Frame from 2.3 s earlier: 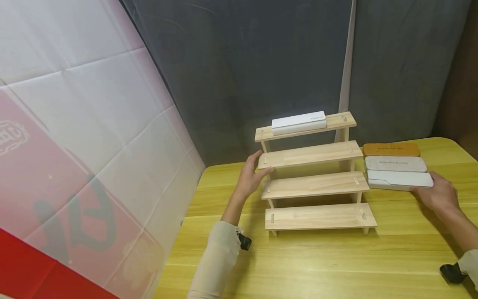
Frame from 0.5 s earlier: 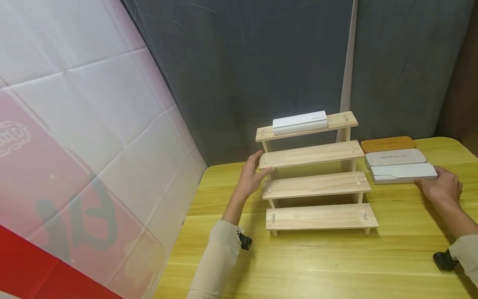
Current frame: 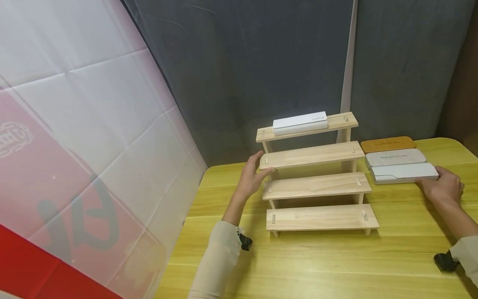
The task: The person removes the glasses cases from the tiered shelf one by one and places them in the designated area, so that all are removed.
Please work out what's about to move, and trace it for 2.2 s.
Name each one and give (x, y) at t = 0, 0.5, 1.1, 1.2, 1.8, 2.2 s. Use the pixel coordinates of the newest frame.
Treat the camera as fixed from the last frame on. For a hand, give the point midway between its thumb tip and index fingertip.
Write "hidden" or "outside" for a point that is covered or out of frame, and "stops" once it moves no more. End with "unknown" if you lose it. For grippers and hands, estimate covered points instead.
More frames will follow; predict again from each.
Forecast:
white glasses case with curved flap line: (405, 173) (404, 173) (393, 175) stops
left hand: (257, 159) (258, 159) (257, 159) (258, 159) (254, 155) (249, 148)
right hand: (415, 173) (416, 169) (409, 157) (405, 155) (380, 140) (363, 133)

